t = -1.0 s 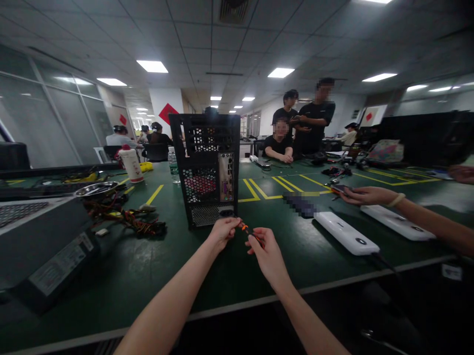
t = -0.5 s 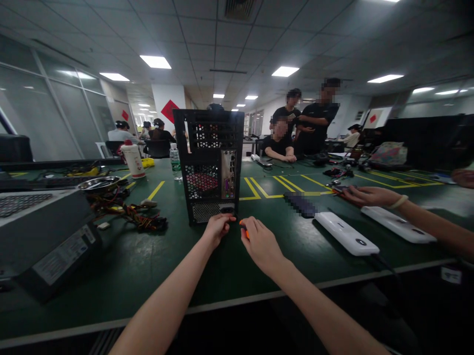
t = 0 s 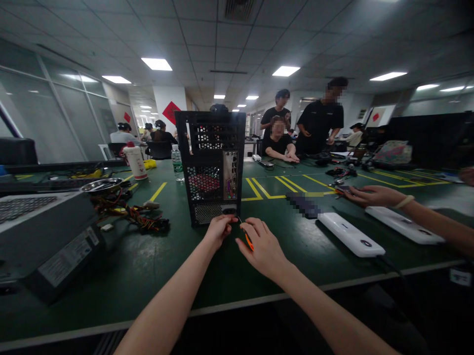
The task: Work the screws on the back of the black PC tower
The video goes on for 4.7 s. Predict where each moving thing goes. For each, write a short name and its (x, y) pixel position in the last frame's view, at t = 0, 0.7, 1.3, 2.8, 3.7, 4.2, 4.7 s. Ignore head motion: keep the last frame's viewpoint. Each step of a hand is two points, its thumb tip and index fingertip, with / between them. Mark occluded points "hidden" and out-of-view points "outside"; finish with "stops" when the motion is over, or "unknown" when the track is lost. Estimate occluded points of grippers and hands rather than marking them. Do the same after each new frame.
orange and black screwdriver: (247, 235) (238, 240) (248, 234) stops
right hand: (242, 239)/(241, 227) (235, 239)/(236, 239) (244, 236)/(243, 235) (246, 236)/(244, 231) (248, 231)/(247, 227) (248, 231)/(246, 227) (244, 232)/(245, 231)

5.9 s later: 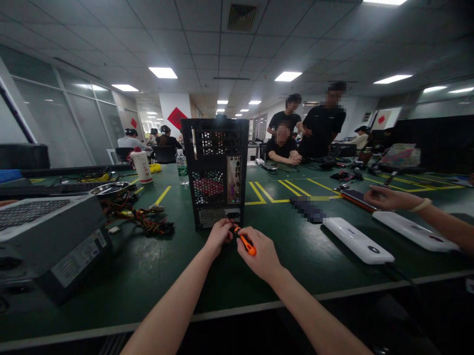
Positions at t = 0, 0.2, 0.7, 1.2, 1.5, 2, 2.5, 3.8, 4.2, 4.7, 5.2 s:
orange and black screwdriver: (244, 241) (244, 240) (238, 246) (236, 248) (233, 248) (233, 247) (234, 248) stops
right hand: (242, 241)/(240, 236) (242, 241)/(241, 236) (232, 248)/(232, 244) (236, 254)/(229, 243) (231, 251)/(227, 248) (232, 253)/(226, 248) (233, 254)/(227, 246) (233, 253)/(226, 248) (233, 253)/(227, 244) (234, 251)/(229, 245) (236, 249)/(230, 244)

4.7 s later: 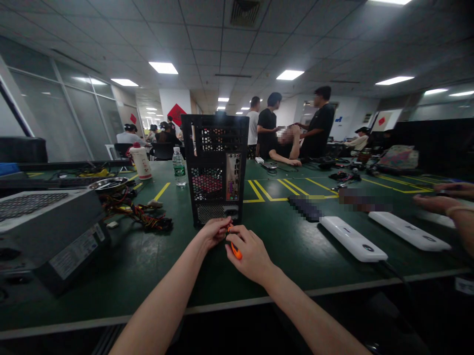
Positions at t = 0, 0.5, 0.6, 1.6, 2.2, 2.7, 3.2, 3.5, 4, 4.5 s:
orange and black screwdriver: (233, 244) (234, 242) (234, 242) (237, 238) (236, 241) (235, 244) (237, 246) (235, 248) (238, 249) (249, 245)
right hand: (231, 247)/(227, 241) (233, 245)/(228, 239) (233, 245)/(228, 240) (235, 239)/(232, 234) (235, 244)/(231, 238) (234, 252)/(230, 237) (232, 240)/(235, 235) (235, 234)/(230, 237) (236, 237)/(233, 240) (246, 235)/(244, 237)

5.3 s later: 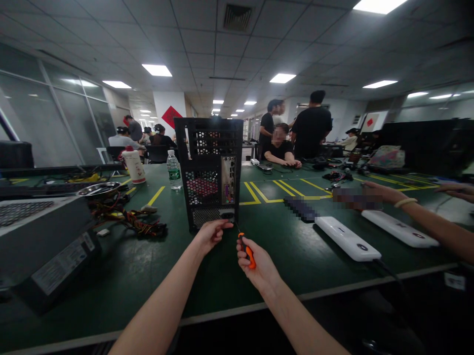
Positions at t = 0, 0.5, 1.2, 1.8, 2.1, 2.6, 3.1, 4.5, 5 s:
orange and black screwdriver: (246, 248) (245, 249) (243, 248) (245, 245) (245, 243) (245, 246) (243, 242) (249, 236) (249, 238)
left hand: (225, 221)/(228, 221) (226, 222)/(229, 221) (238, 228)/(241, 228) (239, 226)/(239, 229) (231, 224)/(233, 221) (230, 225)/(232, 220) (237, 226)/(240, 225) (232, 223)/(233, 220) (232, 223)/(234, 220)
right hand: (243, 239)/(241, 241) (242, 237)/(242, 241) (239, 239)/(239, 239) (243, 257)/(244, 244) (246, 252)/(244, 240) (242, 254)/(243, 241) (244, 249)/(242, 242) (247, 241)/(245, 232) (247, 242)/(247, 233)

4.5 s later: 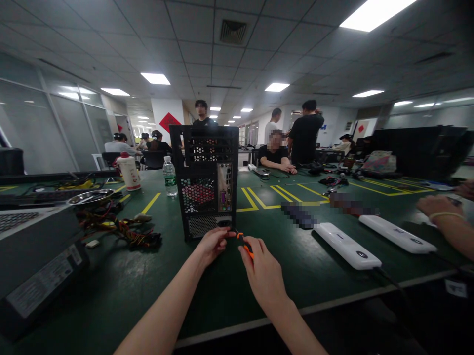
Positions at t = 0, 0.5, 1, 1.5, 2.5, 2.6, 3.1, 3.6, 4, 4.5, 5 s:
right hand: (244, 250)/(242, 241) (244, 252)/(244, 242) (245, 252)/(245, 242) (244, 255)/(243, 244) (244, 256)/(241, 245) (245, 258)/(240, 245) (244, 257)/(241, 244) (243, 255)/(243, 247) (244, 255)/(244, 249) (248, 259)/(241, 253) (244, 254)/(244, 248)

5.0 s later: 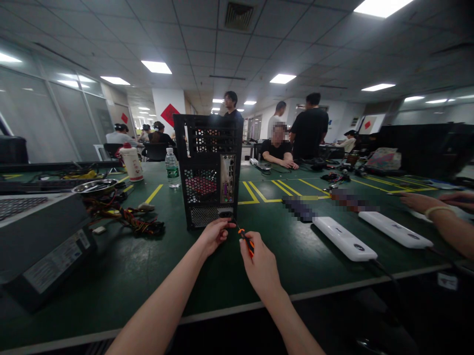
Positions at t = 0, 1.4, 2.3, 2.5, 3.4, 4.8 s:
orange and black screwdriver: (247, 243) (248, 241) (244, 240) (237, 240) (223, 240) (227, 240)
right hand: (245, 243)/(245, 237) (248, 245)/(244, 234) (246, 248)/(239, 238) (241, 248)/(233, 238) (223, 244)/(222, 234) (226, 246)/(222, 237)

